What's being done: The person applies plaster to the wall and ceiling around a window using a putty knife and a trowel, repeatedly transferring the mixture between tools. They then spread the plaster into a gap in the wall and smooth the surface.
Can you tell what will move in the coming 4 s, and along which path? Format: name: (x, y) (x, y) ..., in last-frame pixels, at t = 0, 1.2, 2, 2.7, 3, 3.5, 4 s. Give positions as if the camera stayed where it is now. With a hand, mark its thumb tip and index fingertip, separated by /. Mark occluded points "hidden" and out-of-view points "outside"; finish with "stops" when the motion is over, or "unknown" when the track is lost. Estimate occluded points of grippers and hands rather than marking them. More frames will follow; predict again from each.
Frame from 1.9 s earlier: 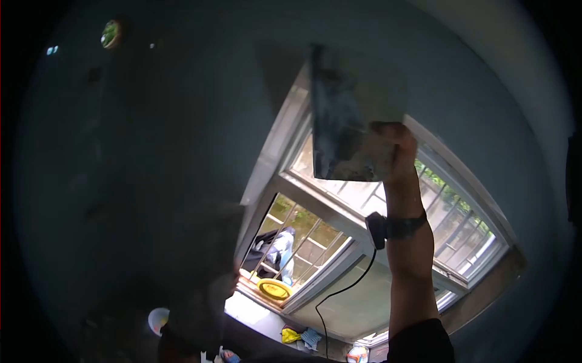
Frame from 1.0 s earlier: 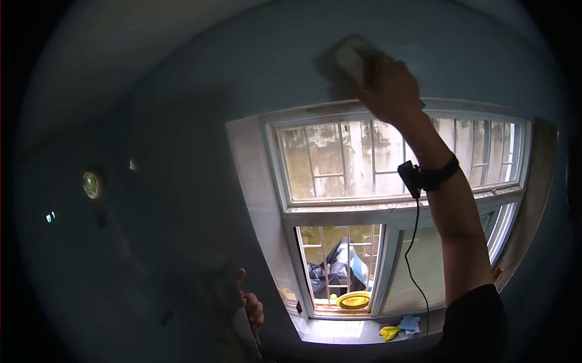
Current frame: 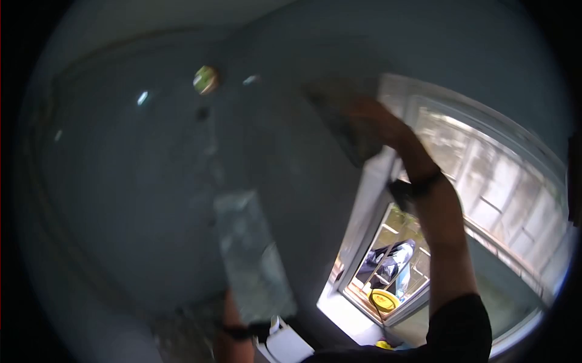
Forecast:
wide putty knife: (346, 120) (496, 76) (438, 65) (484, 62) (484, 67) (425, 37) (345, 98)
rectangular plastering trowel: (253, 257) (299, 238) (278, 243) (262, 258) (292, 247) (261, 252) (231, 263)
left hand: (243, 241)/(257, 219) (298, 213)/(289, 195) (287, 230)/(280, 212) (272, 226)/(289, 214) (273, 228)/(293, 218) (259, 230)/(280, 221) (239, 242)/(264, 230)
right hand: (352, 110)/(339, 104) (496, 101)/(510, 70) (404, 57)/(421, 40) (483, 71)/(499, 61) (480, 71)/(493, 65) (402, 44)/(423, 41) (351, 72)/(342, 69)

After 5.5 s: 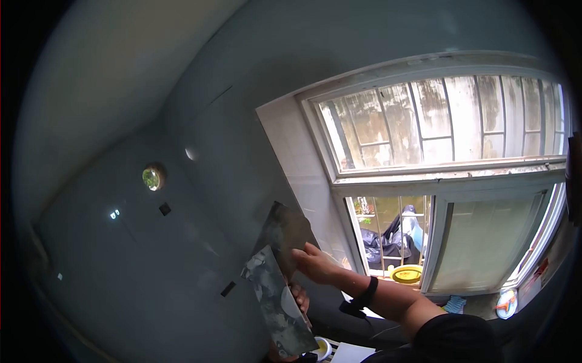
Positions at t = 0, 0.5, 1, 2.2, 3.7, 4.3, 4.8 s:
wide putty knife: (286, 234) (272, 226) (320, 279) (299, 278) (296, 281) (313, 270) (302, 259)
rectangular plastering trowel: (280, 304) (299, 287) (307, 194) (322, 74) (252, 55) (298, 114) (329, 215)
left hand: (275, 291)/(293, 288) (272, 281)/(275, 271) (273, 277)/(281, 260) (259, 274)/(265, 258) (280, 278)/(268, 267) (283, 260)/(282, 242) (279, 254)/(275, 234)
right hand: (293, 252)/(285, 251) (306, 289)/(296, 290) (323, 193)/(313, 194) (340, 125)/(333, 107) (249, 73)/(253, 61) (280, 67)/(293, 90) (339, 200)/(353, 203)

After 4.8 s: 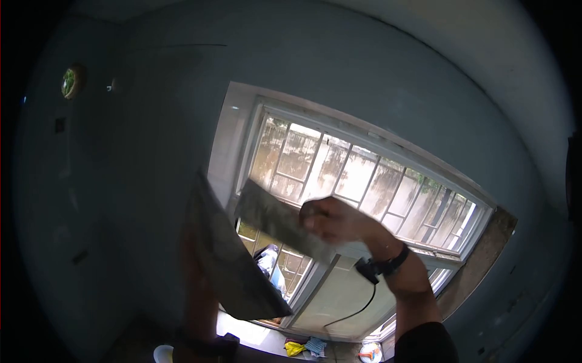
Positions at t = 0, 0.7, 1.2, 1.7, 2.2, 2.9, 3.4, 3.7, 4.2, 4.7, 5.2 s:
wide putty knife: (232, 259) (200, 276) (183, 284) (180, 280) (189, 230) (164, 276) (174, 265) (183, 267) (172, 284) (148, 290) (166, 282)
rectangular plastering trowel: (284, 221) (293, 127) (299, 102) (271, 132) (266, 213) (322, 75) (336, 84) (364, 94) (305, 75) (267, 59) (329, 78)
left hand: (206, 246)/(205, 219) (168, 252)/(180, 229) (151, 257)/(168, 243) (138, 252)/(153, 226) (145, 208)/(165, 189) (127, 255)/(136, 237) (166, 270)/(153, 237) (176, 271)/(154, 239) (149, 281)/(137, 257) (124, 284)/(123, 271) (161, 286)/(142, 260)
right hand: (308, 209)/(309, 217) (280, 115)/(276, 126) (293, 84)/(283, 96) (241, 168)/(251, 158) (247, 243)/(254, 225) (305, 70)/(312, 73) (324, 69)/(325, 73) (356, 79)/(361, 92) (294, 57)/(297, 66) (245, 52)/(252, 53) (314, 62)/(322, 74)

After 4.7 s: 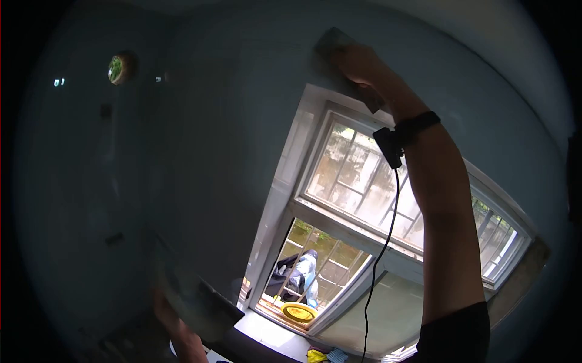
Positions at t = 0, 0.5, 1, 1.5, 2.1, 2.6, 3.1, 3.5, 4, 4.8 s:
wide putty knife: (195, 295) (223, 292) (262, 295) (247, 286) (242, 297) (219, 300) (181, 257) (208, 279) (172, 289) (164, 286)
rectangular plastering trowel: (350, 66) (416, 96) (480, 131) (389, 112) (386, 117) (371, 107) (344, 234) (339, 242) (382, 115) (356, 102)
left hand: (169, 286)/(169, 272) (218, 297)/(197, 266) (241, 282)/(225, 253) (213, 267)/(228, 254) (209, 270)/(232, 262) (185, 279)/(207, 265) (120, 245)/(130, 225) (172, 302)/(158, 281) (101, 277)/(117, 260) (100, 274)/(111, 258)
right hand: (329, 55)/(333, 58) (404, 77)/(408, 90) (480, 118)/(475, 126) (390, 101)/(378, 109) (384, 101)/(377, 109) (365, 99)/(361, 113) (352, 277)/(357, 261) (340, 281)/(347, 264) (369, 107)/(368, 122) (347, 86)/(344, 101)

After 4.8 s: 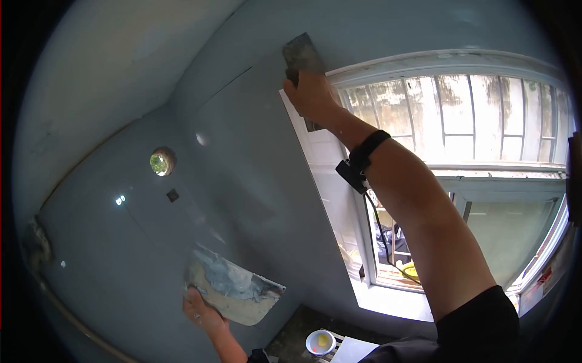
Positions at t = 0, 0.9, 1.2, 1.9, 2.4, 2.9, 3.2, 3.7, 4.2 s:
wide putty knife: (235, 288) (233, 291) (257, 284) (295, 268) (298, 272) (358, 237) (304, 243) (327, 238) (320, 235)
rectangular plastering trowel: (306, 80) (298, 83) (306, 36) (278, 27) (286, 20) (294, 145) (379, 165) outside (326, 23)
left hand: (188, 291)/(199, 282) (193, 294)/(199, 286) (219, 289)/(223, 280) (274, 280)/(263, 274) (259, 269)/(263, 255) (297, 226)/(310, 201) (281, 235)/(270, 209) (308, 230)/(295, 214) (310, 229)/(293, 214)
right hand: (284, 78)/(299, 85) (295, 96)/(302, 93) (314, 42)/(307, 38) (276, 28)/(277, 21) (285, 24)/(288, 13) (323, 166)/(328, 160) (397, 154)/(393, 141) outside (325, 7)/(314, 3)

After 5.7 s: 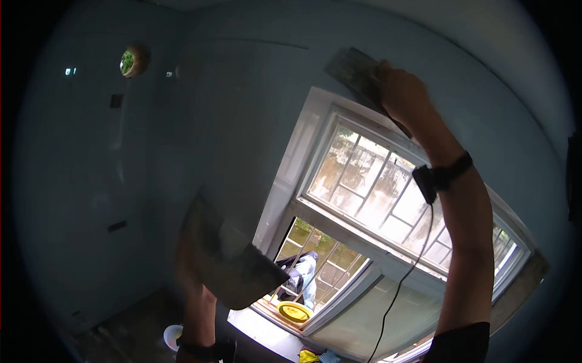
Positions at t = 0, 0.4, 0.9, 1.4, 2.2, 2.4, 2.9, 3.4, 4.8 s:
wide putty knife: (229, 259) (190, 266) (215, 267) (229, 261) (228, 258) (251, 258) (228, 267) (242, 273) (291, 250)
rectangular plastering trowel: (371, 86) (351, 55) (380, 70) (399, 74) (395, 35) (377, 53) (349, 57) (399, 74) (424, 76)
left hand: (182, 239)/(194, 223) (150, 262)/(157, 246) (181, 263)/(183, 248) (217, 267)/(200, 245) (211, 258)/(200, 239) (221, 250)/(219, 229) (194, 263)/(197, 248) (222, 262)/(210, 243) (247, 234)/(249, 221)
right hand: (383, 81)/(384, 72) (339, 49)/(344, 46) (382, 64)/(382, 57) (406, 76)/(406, 67) (400, 34)/(406, 31) (382, 48)/(386, 45) (343, 51)/(348, 48) (396, 64)/(400, 62) (430, 82)/(430, 75)

